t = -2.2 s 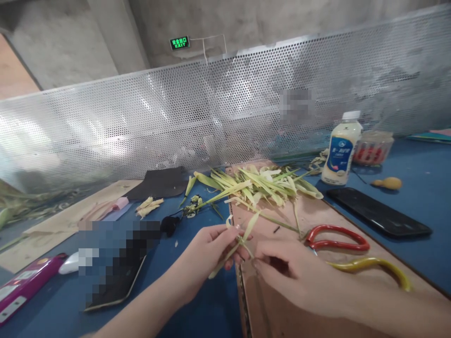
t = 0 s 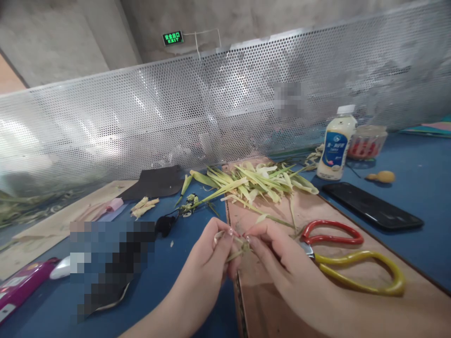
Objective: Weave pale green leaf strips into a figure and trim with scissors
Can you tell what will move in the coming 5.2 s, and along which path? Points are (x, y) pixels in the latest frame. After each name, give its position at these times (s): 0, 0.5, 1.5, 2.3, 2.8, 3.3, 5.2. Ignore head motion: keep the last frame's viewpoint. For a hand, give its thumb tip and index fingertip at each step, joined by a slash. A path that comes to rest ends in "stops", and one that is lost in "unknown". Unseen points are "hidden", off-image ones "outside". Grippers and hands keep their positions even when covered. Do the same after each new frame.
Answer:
small woven leaf figure: (242, 243) (247, 243) (247, 245) (252, 246) (243, 246) (242, 245) (224, 227)
left hand: (233, 229)/(236, 245) (242, 243)/(235, 225) (237, 235)/(232, 241) (241, 245)/(239, 234) (232, 234)/(228, 251) (231, 232)/(227, 250) (219, 223)/(218, 226)
right hand: (252, 242)/(249, 249) (256, 235)/(253, 243) (257, 239)/(256, 249) stops

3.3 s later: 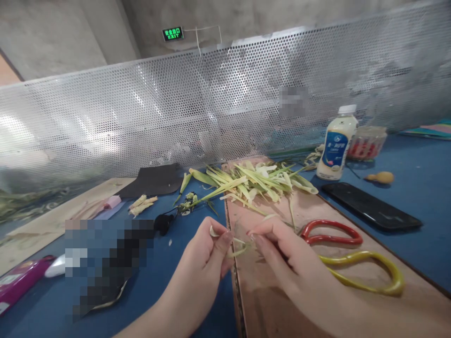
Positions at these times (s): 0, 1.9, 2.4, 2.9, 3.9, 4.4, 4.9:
small woven leaf figure: (243, 245) (224, 227) (226, 226) (218, 228) (209, 231) (202, 238) (202, 238)
wide pale green leaf: hidden hidden hidden hidden (267, 148) (266, 154) (215, 236)
left hand: (230, 231)/(227, 249) (218, 222)/(217, 224) (219, 222)/(217, 229) (218, 224)/(217, 231) (216, 225)/(215, 234) (179, 192)/(188, 194) (209, 210)/(210, 220)

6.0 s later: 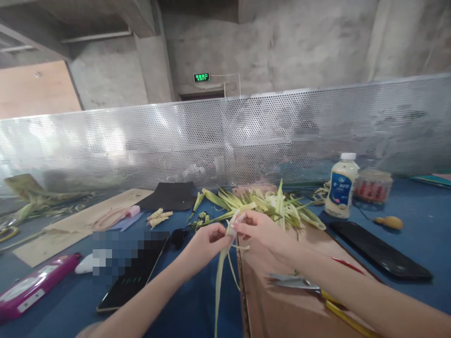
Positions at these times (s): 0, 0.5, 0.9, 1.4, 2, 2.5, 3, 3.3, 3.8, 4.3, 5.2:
wide pale green leaf: (223, 255) (223, 262) (219, 266) (216, 266) (218, 268) (201, 255) (204, 261) (209, 278) stops
left hand: (233, 236)/(229, 245) (235, 246)/(232, 246) (230, 239)/(233, 246) (230, 235)/(231, 242) (223, 227)/(221, 240) (202, 211)/(204, 220) (205, 214)/(203, 211) (230, 231)/(232, 237) (233, 240)/(233, 242) (234, 244)/(233, 245) (236, 247)/(234, 248)
right hand: (234, 225)/(235, 228) (236, 229)/(237, 232) (236, 230)/(237, 234) (235, 231)/(236, 237) (234, 251)/(234, 260) unknown

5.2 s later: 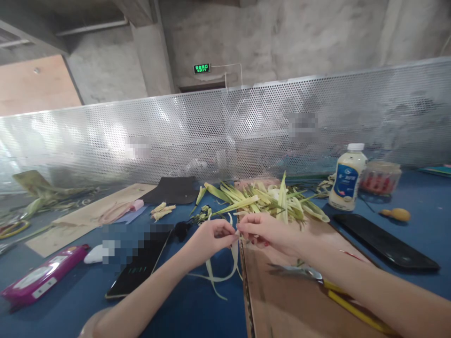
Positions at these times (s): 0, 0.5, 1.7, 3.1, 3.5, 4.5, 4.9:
narrow pale green leaf strip: (235, 252) (235, 250) (236, 251) (235, 240) (235, 238) (235, 233) (235, 231)
left hand: (238, 239)/(237, 240) (236, 235)/(236, 239) (235, 232)/(239, 247) (236, 239)/(238, 241) (236, 237)/(238, 241) (231, 234)/(233, 240) (231, 233)/(232, 240)
right hand: (238, 226)/(244, 235) (237, 229)/(238, 233) (237, 235)/(241, 242) (238, 234)/(240, 237) (236, 235)/(240, 234) (242, 225)/(240, 238) (244, 224)/(248, 239)

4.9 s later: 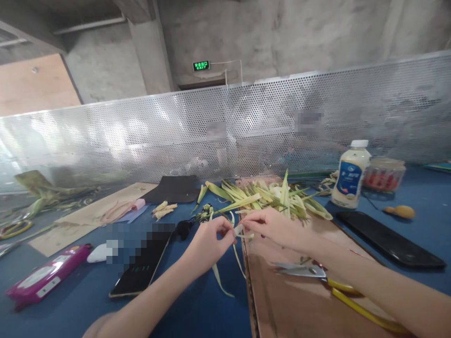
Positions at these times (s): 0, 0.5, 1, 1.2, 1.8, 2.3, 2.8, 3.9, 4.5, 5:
narrow pale green leaf strip: (238, 230) (238, 231) (238, 234) (238, 237) (238, 248) (237, 253) (239, 260) (238, 245) (231, 253) (235, 254)
left hand: (234, 232)/(235, 239) (233, 232)/(235, 239) (238, 233)/(240, 238) (239, 234)/(242, 241) (238, 233)/(237, 249) (244, 240)/(243, 248) (243, 251)/(246, 256) (236, 230)/(242, 239) (245, 244)/(242, 242) (240, 233)/(242, 248)
right hand: (247, 222)/(251, 237) (246, 226)/(243, 234) (243, 229)/(244, 236) (242, 232)/(246, 236) (241, 235)/(246, 237) (244, 242)/(246, 240) (245, 255)/(250, 247) (245, 232)/(243, 237) (242, 234)/(242, 237) (241, 237)/(245, 237)

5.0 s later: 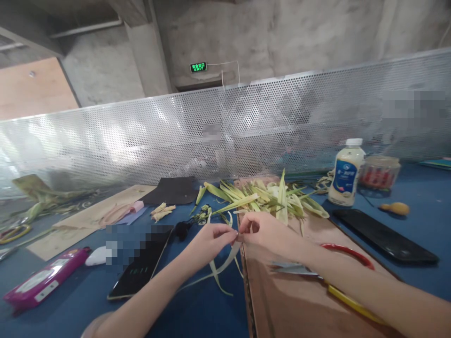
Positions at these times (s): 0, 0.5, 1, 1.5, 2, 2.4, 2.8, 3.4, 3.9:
left hand: (237, 233)/(239, 248) (239, 239)/(241, 249) (234, 231)/(238, 242) (237, 233)/(242, 235) (238, 236)/(241, 239) (235, 232)/(238, 240) (233, 233)/(239, 235) (235, 230)/(242, 229) (233, 228)/(240, 236)
right hand: (238, 237)/(242, 237) (240, 245)/(244, 239) (238, 230)/(233, 233) (243, 230)/(240, 236) (242, 233)/(242, 235) (238, 234)/(240, 234) (240, 230)/(237, 231) (243, 233)/(240, 233) (243, 230)/(239, 234)

